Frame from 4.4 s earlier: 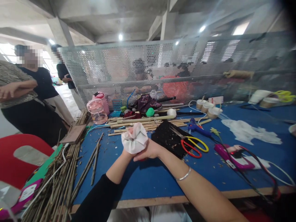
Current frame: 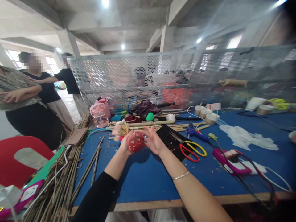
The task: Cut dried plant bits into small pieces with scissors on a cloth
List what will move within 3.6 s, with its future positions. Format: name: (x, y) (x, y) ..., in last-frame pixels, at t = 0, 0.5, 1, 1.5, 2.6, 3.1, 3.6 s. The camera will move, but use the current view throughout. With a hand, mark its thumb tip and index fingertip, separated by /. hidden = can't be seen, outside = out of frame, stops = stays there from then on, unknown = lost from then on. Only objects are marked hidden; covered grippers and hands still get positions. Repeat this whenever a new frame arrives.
red and white cloth bundle of dried plant bits: (132, 139) (133, 137) (137, 149) (139, 148) (132, 131) (134, 141) (142, 149)
right hand: (151, 126)/(143, 126) (135, 148)/(134, 134) (134, 148)/(134, 145) (129, 131)/(134, 131) (155, 123)/(151, 121) (136, 153)/(133, 134) (137, 144)/(132, 145)

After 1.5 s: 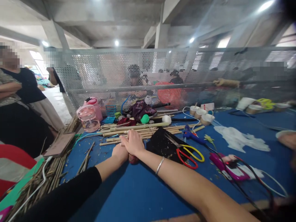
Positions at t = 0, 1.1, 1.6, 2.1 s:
red and white cloth bundle of dried plant bits: (133, 157) (124, 138) (126, 152) (135, 162)
left hand: (131, 152)/(133, 148) (123, 131)/(125, 127) unknown
right hand: (122, 139)/(127, 138) (150, 129)/(146, 126) (129, 168)/(126, 142) (129, 158)/(123, 158)

